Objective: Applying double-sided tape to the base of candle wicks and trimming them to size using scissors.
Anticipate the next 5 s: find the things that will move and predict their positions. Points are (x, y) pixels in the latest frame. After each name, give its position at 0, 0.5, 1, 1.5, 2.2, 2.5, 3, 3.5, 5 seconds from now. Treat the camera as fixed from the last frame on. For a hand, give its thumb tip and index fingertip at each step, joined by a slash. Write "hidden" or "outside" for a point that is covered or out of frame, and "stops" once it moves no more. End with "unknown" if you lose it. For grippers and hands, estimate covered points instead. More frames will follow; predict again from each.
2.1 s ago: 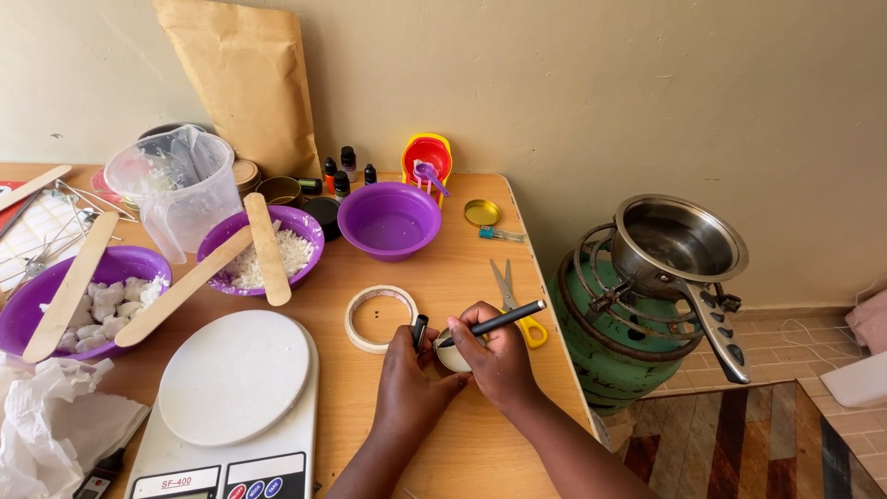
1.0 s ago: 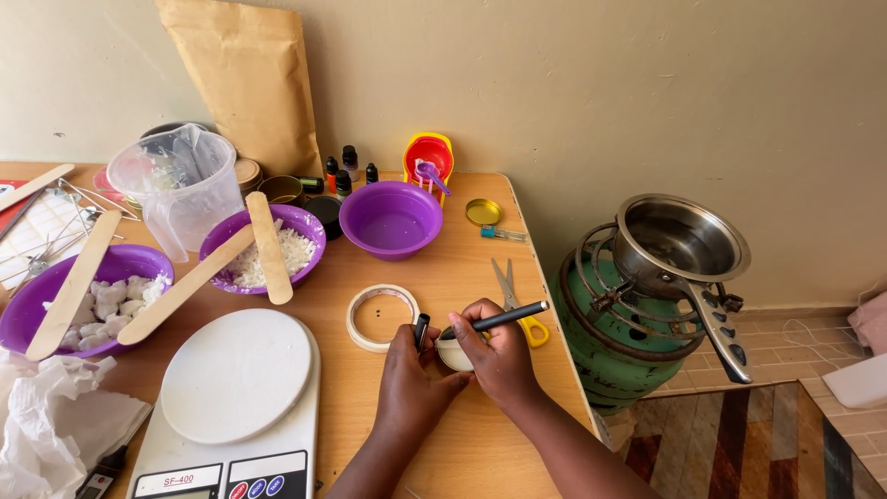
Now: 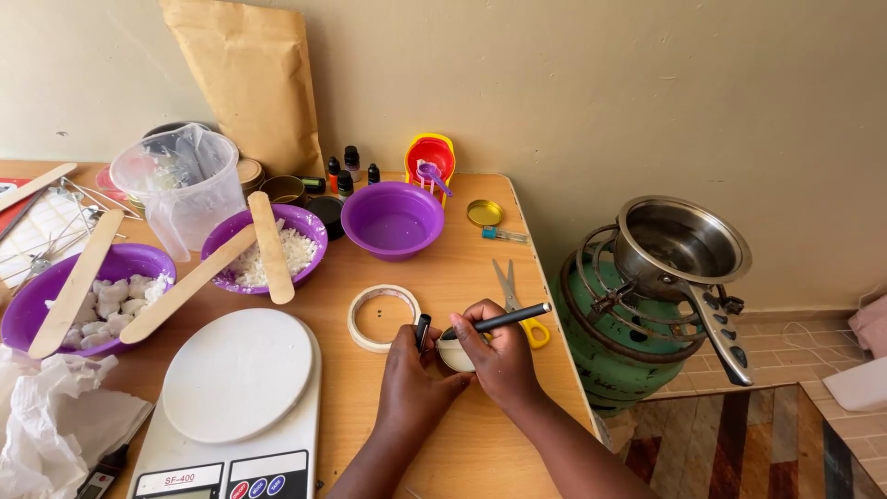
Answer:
black pen: (499, 320) (499, 321) (497, 322) (497, 323) (545, 309) (539, 311) (535, 311) (536, 312) (528, 335)
black pen cap: (423, 328) (422, 328) (422, 328) (424, 328) (417, 328) (416, 329) (416, 328) (416, 328) (442, 337)
small gold candle tin: (456, 352) (456, 352) (457, 353) (457, 354) (465, 347) (465, 347) (464, 345) (463, 345) (480, 364)
left hand: (471, 377)/(438, 341) (472, 377)/(436, 341) (471, 376)/(437, 340) (471, 376)/(438, 341) (472, 375)/(432, 340) (471, 376)/(430, 342) (470, 374)/(431, 342) (470, 374)/(431, 341) (440, 347)/(441, 342)
right hand: (454, 318)/(463, 334) (457, 318)/(466, 339) (454, 320)/(464, 339) (455, 321)/(464, 338) (496, 302)/(505, 319) (497, 306)/(505, 327) (493, 306)/(502, 327) (497, 308)/(505, 330) (484, 334)/(481, 337)

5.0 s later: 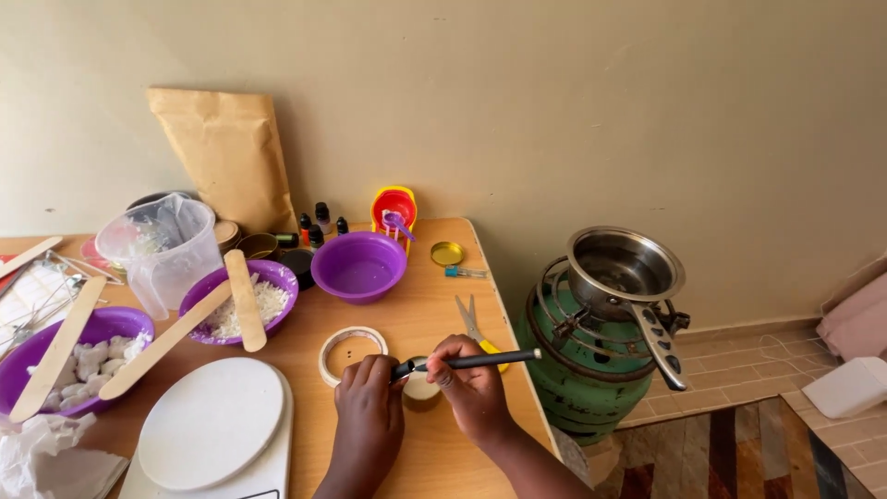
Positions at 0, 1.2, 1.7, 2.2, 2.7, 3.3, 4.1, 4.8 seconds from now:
black pen: (475, 360) (458, 386) (418, 402) (401, 391) (321, 364) (296, 383) stops
left hand: (400, 380)/(401, 376) (427, 398)/(425, 392) (407, 399)/(392, 382) (389, 372)/(374, 378) (333, 384)/(310, 356) (396, 400)/(392, 371) (400, 402)/(401, 408) (397, 377)/(408, 385)
right hand: (431, 362)/(432, 365) (428, 369)/(405, 356) (440, 360)/(431, 394) (447, 394)/(421, 354) (411, 413)/(417, 338) (435, 377)/(425, 352) (417, 404)/(420, 343) (397, 409)/(411, 370)

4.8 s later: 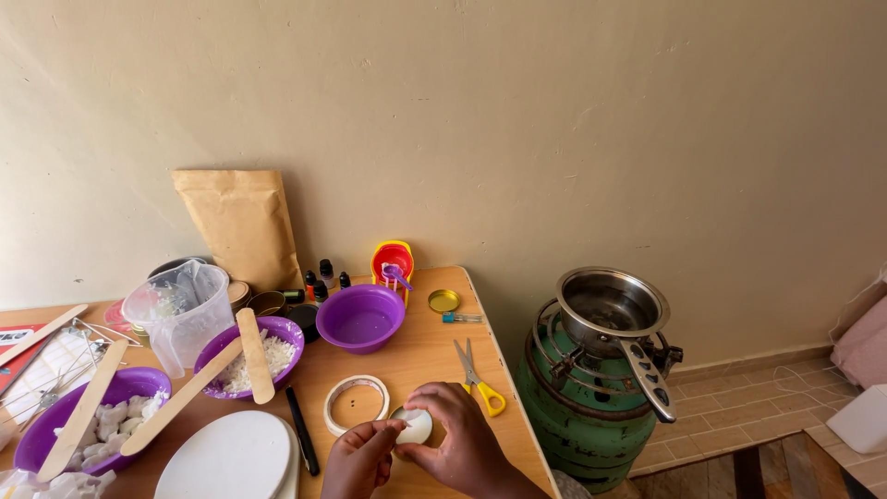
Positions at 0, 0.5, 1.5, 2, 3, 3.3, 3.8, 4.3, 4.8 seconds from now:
small gold candle tin: (413, 427) (413, 427) (400, 424) (359, 412) (351, 410) stops
strip of white double-sided tape: (413, 423) (416, 419) (435, 396) (452, 379) (397, 419) (406, 410) (404, 416) (403, 410) (416, 409)
left hand: (396, 421)/(406, 429) (388, 421)/(410, 413) (418, 439)/(384, 394) (380, 423)/(335, 390) (388, 418)/(393, 401) (392, 423)/(397, 404) (393, 409)/(415, 417) (401, 421)/(408, 420) (407, 418)/(411, 416)
right hand: (394, 450)/(405, 411) (409, 423)/(413, 408) (459, 397)/(460, 399) (455, 383)/(457, 388) (421, 411)/(432, 403) (432, 399)/(429, 398) (407, 423)/(404, 419) (410, 421)/(418, 415) (426, 398)/(423, 397)

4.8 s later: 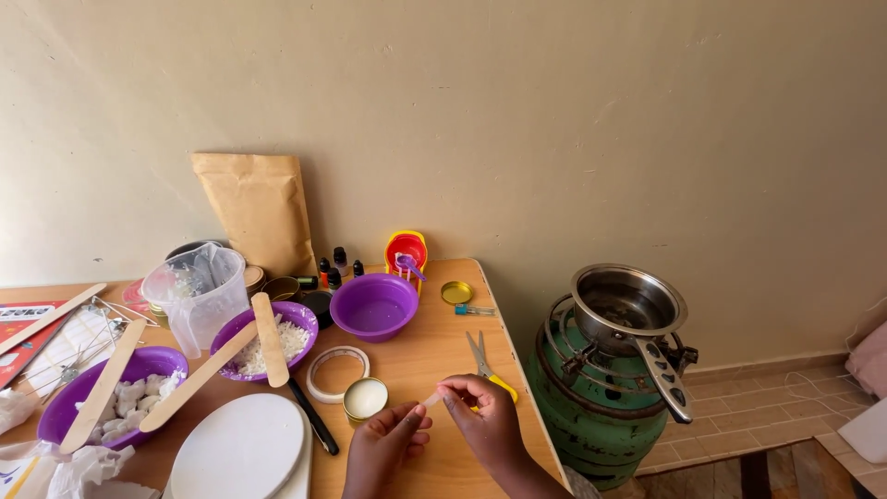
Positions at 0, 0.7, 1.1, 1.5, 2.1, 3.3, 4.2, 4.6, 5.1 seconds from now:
strip of white double-sided tape: (430, 401) (432, 404) (413, 417) (408, 409) (404, 409) (368, 397) stops
yellow-handled scissors: (485, 369) (485, 369) (484, 366) (483, 366) (476, 375) (407, 421) (398, 425) stops
left hand: (420, 410)/(423, 407) (420, 411)/(422, 411) (420, 412)/(417, 410) (416, 407)/(420, 401) (414, 405)/(416, 400) (373, 392)/(373, 385) (382, 397)/(382, 388) stops
right hand: (440, 390)/(438, 388) (440, 389)/(436, 387) (476, 383)/(480, 371) (480, 383)/(495, 356) (476, 402)/(494, 382) (395, 470)/(410, 447) (385, 477)/(409, 460) stops

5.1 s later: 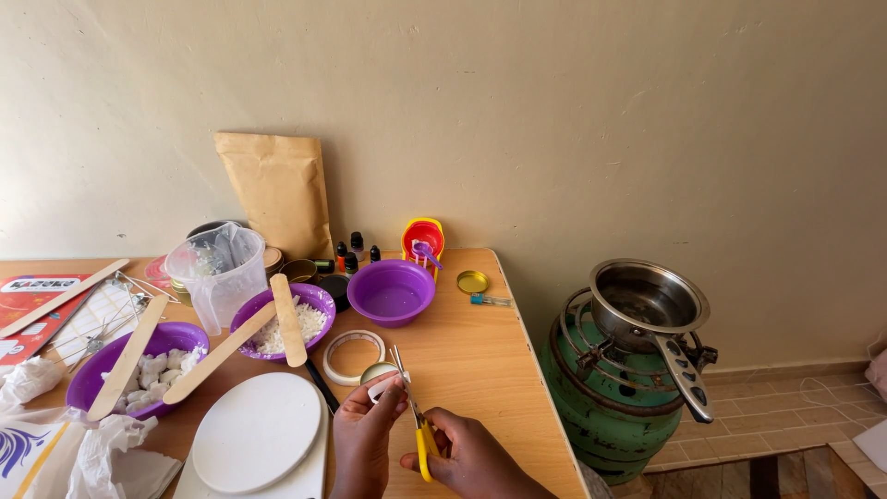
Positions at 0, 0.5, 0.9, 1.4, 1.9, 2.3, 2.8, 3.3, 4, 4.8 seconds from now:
strip of white double-sided tape: (389, 384) (390, 383) (392, 383) (432, 424) (444, 409) (447, 393) (396, 375) (404, 379) stops
yellow-handled scissors: (416, 410) (416, 410) (438, 395) (451, 385) (473, 373) (487, 366) (453, 392) (446, 416) stops
left hand: (399, 383)/(400, 375) (399, 383)/(401, 377) (390, 384)/(402, 378) (442, 437)/(441, 458) (457, 426)/(439, 434) (442, 398)/(446, 399) (399, 383)/(402, 385) (399, 384)/(405, 385) (408, 386)/(411, 393) (409, 387)/(413, 394)
right hand: (400, 466)/(425, 448) (403, 466)/(425, 448) (415, 430)/(431, 419) (436, 424)/(439, 388) (445, 403)/(453, 381) (455, 391)/(465, 374) (442, 443)/(445, 411) (440, 469)/(469, 442) (442, 462)/(457, 433) (438, 464)/(458, 436)

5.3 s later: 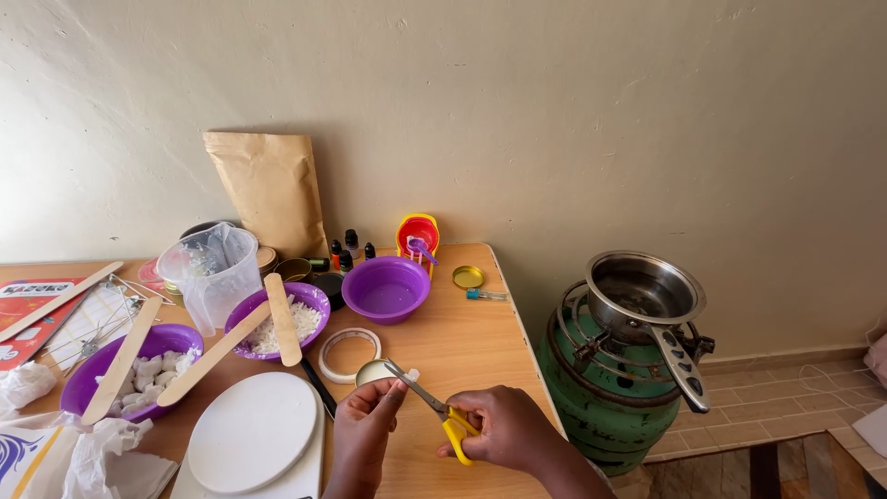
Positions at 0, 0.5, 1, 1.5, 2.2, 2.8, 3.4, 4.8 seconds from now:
strip of white double-sided tape: (402, 377) (398, 379) (438, 399) (447, 403) (453, 425) (454, 421) hidden (458, 424)
yellow-handled scissors: (442, 410) (442, 400) (468, 368) (458, 374) (460, 376) (457, 378) (437, 396) (489, 355)
left hand: (404, 383)/(407, 389) (402, 380)/(406, 385) (434, 403)/(447, 403) (447, 411)/(451, 403) (435, 406)/(438, 410) (447, 434)/(446, 441) (408, 390)/(412, 367) (407, 389)/(408, 379)
right hand: (435, 458)/(463, 433) (432, 450)/(462, 427) (439, 404)/(452, 378) (445, 404)/(450, 379) (457, 414)/(463, 390) (456, 419)/(461, 384) (428, 448)/(431, 401) (475, 387)/(457, 366)

